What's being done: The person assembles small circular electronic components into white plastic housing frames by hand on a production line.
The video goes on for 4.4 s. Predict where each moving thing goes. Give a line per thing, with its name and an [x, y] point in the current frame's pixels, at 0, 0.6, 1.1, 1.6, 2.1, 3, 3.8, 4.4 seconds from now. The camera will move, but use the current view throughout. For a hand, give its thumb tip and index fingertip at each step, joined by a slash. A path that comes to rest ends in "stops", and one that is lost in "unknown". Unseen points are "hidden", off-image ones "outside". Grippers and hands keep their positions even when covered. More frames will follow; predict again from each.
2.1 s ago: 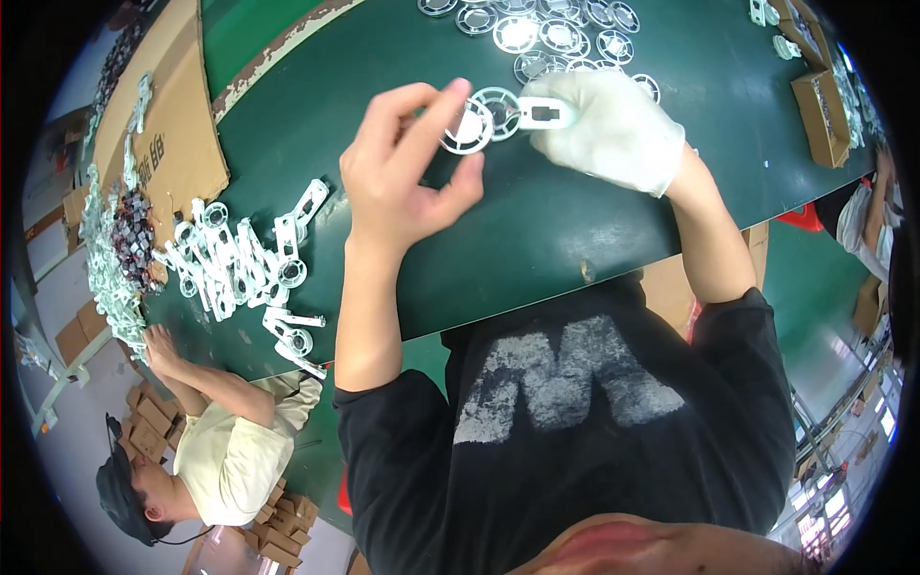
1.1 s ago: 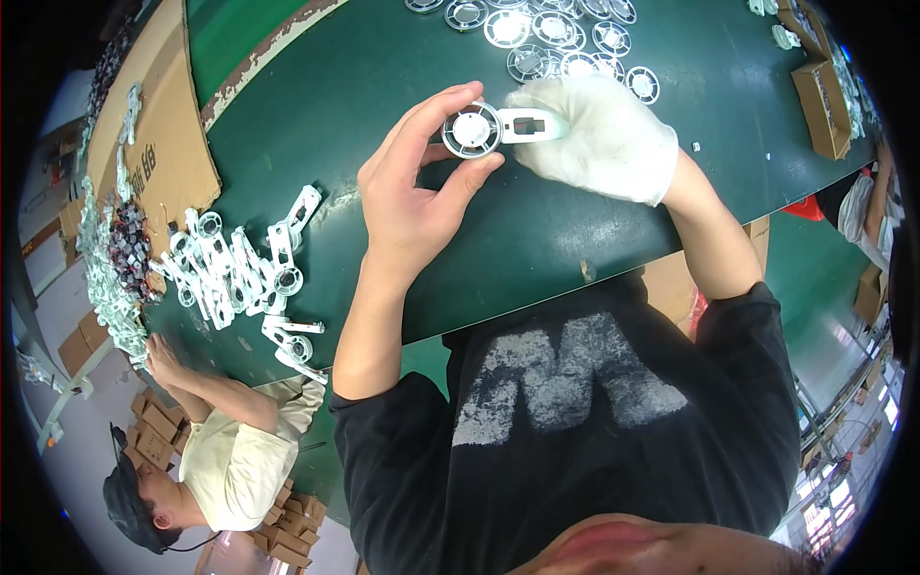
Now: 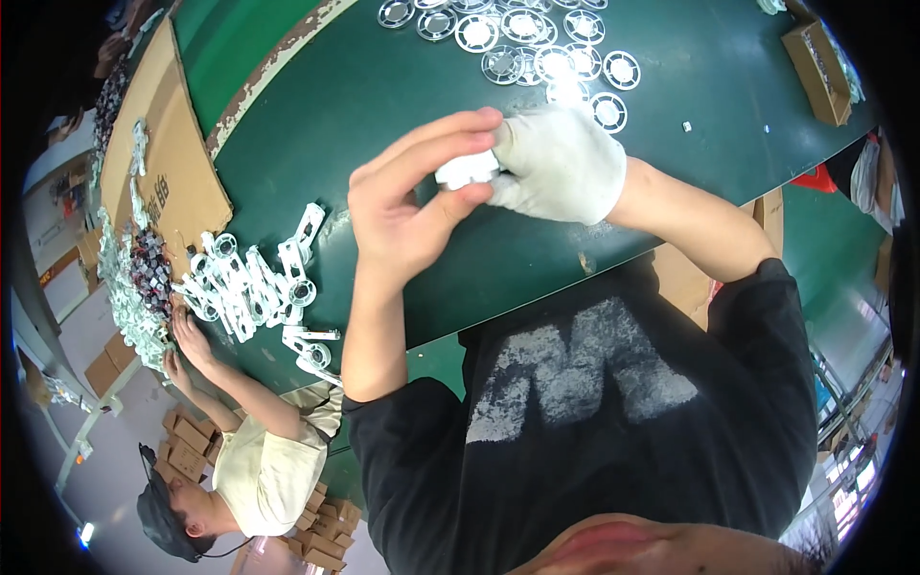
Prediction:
white plastic fan housing: [471, 167] hidden hidden [221, 2] [221, 2] hidden hidden hidden
round silver grille cover: [463, 183] hidden hidden outside outside hidden hidden hidden
white plastic fan housing: [296, 277] [296, 277] [308, 274] [511, 44] [536, 13] [512, 55] [465, 109] [486, 154]
round silver grille cover: hidden hidden hidden hidden [484, 76] [366, 169] [422, 140] [467, 161]
left hand: [500, 186]/[489, 134] [239, 134]/[254, 136] [319, 271]/[299, 268] [489, 101]/[445, 54] [490, 89]/[475, 85] [339, 192]/[354, 140] [453, 160]/[394, 110] [481, 181]/[456, 125]
right hand: [468, 186]/[476, 155] [487, 126]/[463, 77] [472, 170]/[447, 131] [512, 31]/[501, 10] [546, 1]/outside [525, 32]/[517, 20] [485, 85]/[479, 86] [493, 131]/[492, 128]

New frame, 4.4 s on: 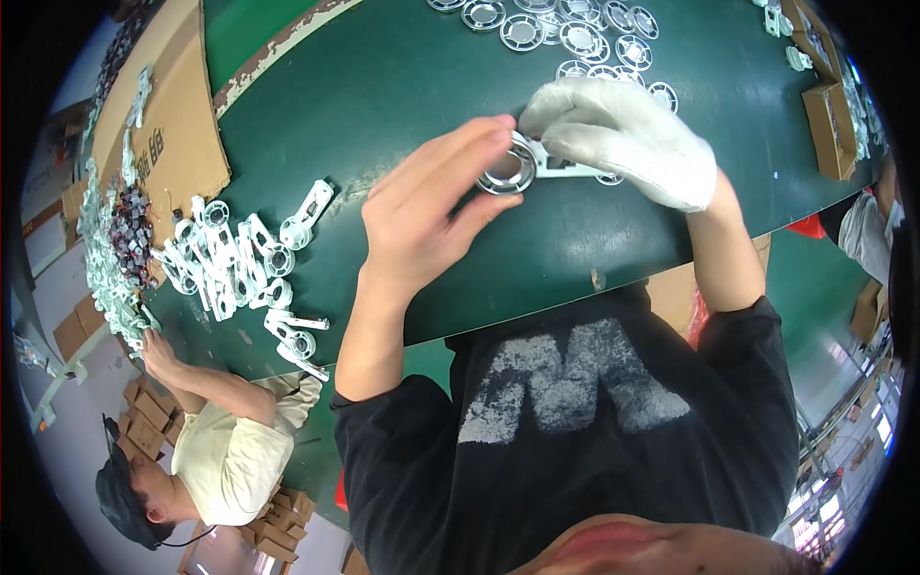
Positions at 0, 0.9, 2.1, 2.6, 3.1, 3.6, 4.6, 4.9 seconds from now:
white plastic fan housing: [543, 161] [496, 150] hidden hidden hidden hidden hidden hidden
round silver grille cover: [505, 164] [486, 163] hidden hidden hidden hidden hidden hidden
white plastic fan housing: hidden hidden hidden [524, 118] [584, 13] [532, 153] [532, 166] [528, 168]
round silver grille cover: hidden hidden hidden hidden [567, 166] [501, 150] [500, 165] [496, 164]
left hand: [512, 186]/[504, 126] [511, 161]/[514, 126] [322, 227]/[298, 201] [477, 130]/[492, 108] [554, 187]/[538, 164] [525, 172]/[492, 111] [530, 206]/[507, 125] [527, 198]/[500, 122]
right hand: [542, 139]/[530, 135] [488, 181]/[497, 146] [515, 139]/[497, 105] [526, 120]/[518, 84] [569, 44]/[573, 20] [543, 154]/[536, 133] [532, 172]/[520, 147] [527, 172]/[519, 142]

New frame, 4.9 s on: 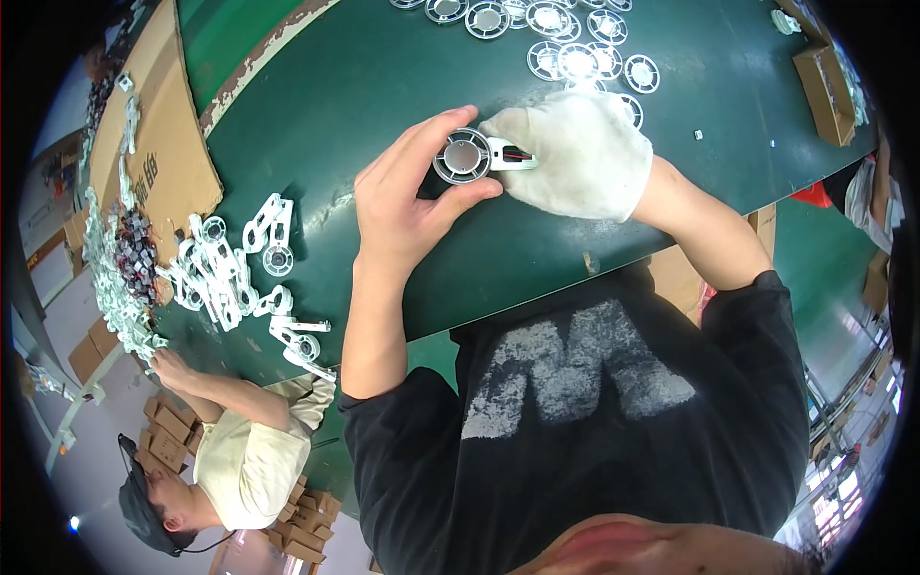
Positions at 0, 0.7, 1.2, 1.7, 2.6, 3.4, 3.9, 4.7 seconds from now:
white plastic fan housing: [497, 155] [509, 165] [478, 160] [481, 141] hidden outside outside hidden
round silver grille cover: [461, 155] [486, 178] [473, 177] [467, 149] hidden outside outside hidden
white plastic fan housing: [262, 224] [262, 224] [262, 224] [262, 224] [262, 224] [502, 37] [618, 17] [512, 65]
round silver grille cover: [627, 111] [627, 111] [627, 111] [627, 111] [627, 111] [585, 138] [562, 154] [417, 114]
left hand: [505, 185]/[468, 112] [508, 188]/[495, 136] [509, 196]/[491, 115] [459, 147]/[479, 109] [232, 224]/[236, 190] [492, 89]/[484, 33] [550, 181]/[555, 162] [445, 123]/[403, 96]
right hand: [504, 159]/[494, 130] [476, 203]/[497, 195] [465, 192]/[473, 163] [457, 181]/[479, 169] [471, 182]/[470, 190] [533, 36]/[505, 15] outside [504, 76]/[492, 23]

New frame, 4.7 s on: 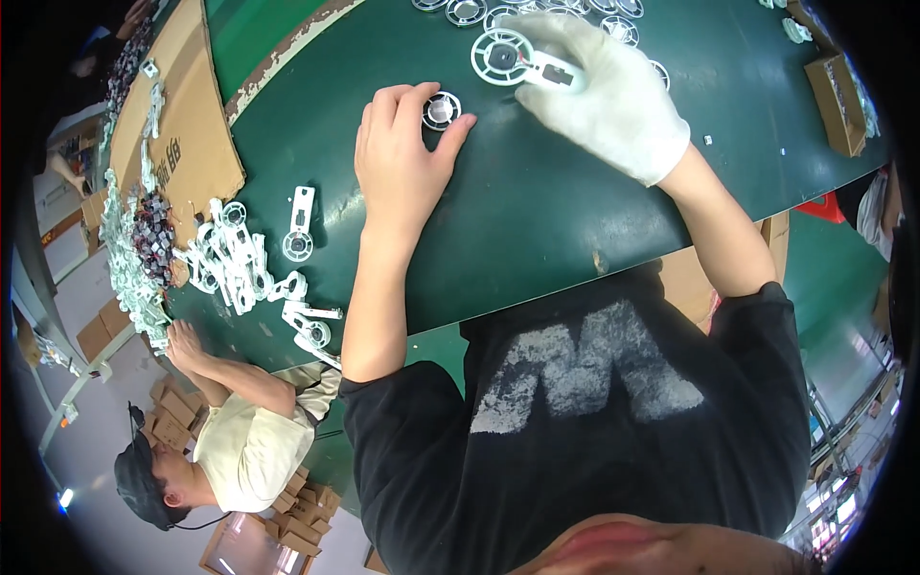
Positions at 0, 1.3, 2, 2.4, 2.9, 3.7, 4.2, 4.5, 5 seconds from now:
white plastic fan housing: [530, 66] [520, 139] [504, 143] [484, 161] [494, 149] [475, 119] [473, 133] [475, 132] [500, 131]
round silver grille cover: [440, 111] [490, 138] [500, 157] [482, 176] [473, 146] hidden hidden hidden [454, 151]
left hand: [466, 120]/[427, 93] [500, 160]/[485, 129] [516, 189]/[481, 106] [514, 170]/[507, 126] [466, 118]/[490, 110] [457, 130]/[464, 77] [462, 146]/[473, 102] [450, 148]/[471, 99] [492, 131]/[481, 110]
right hand: [523, 76]/[512, 26] [520, 153]/[487, 96] [486, 180]/[483, 158] [489, 180]/[482, 154] [482, 180]/[502, 183] [486, 145]/[489, 121] [496, 154]/[493, 114] [488, 156]/[483, 111] [501, 182]/[535, 195]

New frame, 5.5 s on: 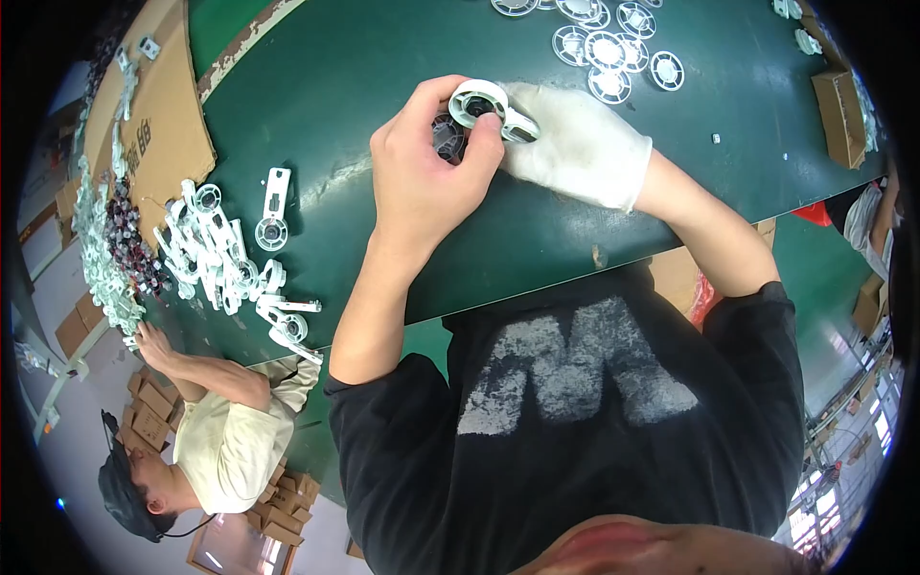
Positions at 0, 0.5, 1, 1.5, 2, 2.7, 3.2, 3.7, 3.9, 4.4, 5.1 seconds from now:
white plastic fan housing: [493, 111] [522, 72] [532, 65] [530, 67] [531, 93] [532, 135] [537, 137] [538, 135] [507, 130] [489, 90] hidden
round silver grille cover: [447, 138] [463, 125] [478, 114] [449, 122] [443, 114] [493, 139] [498, 141] [518, 142] [487, 150] [436, 88] hidden
left hand: [488, 118]/[471, 96] [429, 110]/[420, 47] [474, 141]/[491, 81] [469, 150]/[436, 102] [464, 142]/[439, 90] [515, 172]/[496, 103] [516, 176]/[503, 102] [518, 181]/[508, 109] [521, 167]/[518, 106] [393, 34]/[411, 47] [215, 24]/[236, 16]
right hand: [493, 143]/[491, 121] [516, 104]/[514, 60] [525, 97]/[527, 58] [526, 97]/[525, 62] [532, 148]/[534, 140] [534, 183]/[541, 186] [526, 186]/[549, 194] [493, 175]/[511, 179] [480, 170]/[486, 153] [478, 126]/[482, 119] [490, 104]/[465, 94]

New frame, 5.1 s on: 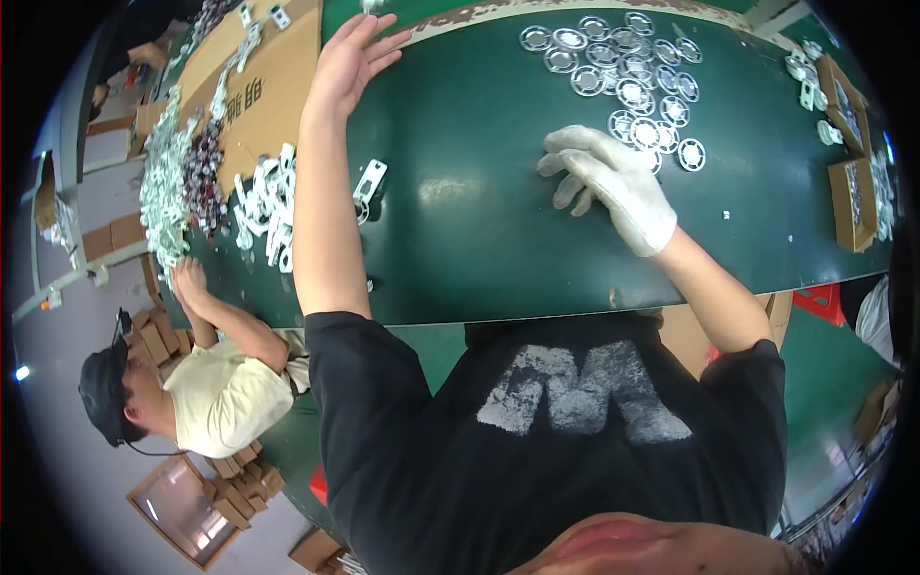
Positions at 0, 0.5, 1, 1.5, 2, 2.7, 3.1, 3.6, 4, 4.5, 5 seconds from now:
white plastic fan housing: [367, 190] [395, 183] [671, 63] [623, 92] [590, 132] [575, 161] [571, 163] [583, 176] [561, 182] hidden hidden
round silver grille cover: [647, 158] [647, 158] [647, 158] [588, 154] [533, 155] [549, 158] [545, 158] [571, 185] [553, 190] hidden hidden
left hand: [373, 16]/[387, 18] [396, 201]/[384, 184] [625, 177]/[621, 137] [565, 157]/[560, 144] [533, 175]/[530, 135] [563, 186]/[555, 134] [560, 185]/[552, 130] [569, 209]/[582, 157] [574, 194]/[580, 168] [387, 9]/[402, 10] [318, 165]/[295, 162]
right hand: [571, 152]/[552, 143] [547, 196]/[535, 163] [671, 68]/[652, 76] [633, 83]/[611, 100] [600, 127]/[594, 144] [584, 153]/[575, 170] [582, 161]/[571, 180] [556, 202]/[559, 207] [548, 201]/[551, 186] [558, 177]/[556, 141] [559, 180]/[557, 150]

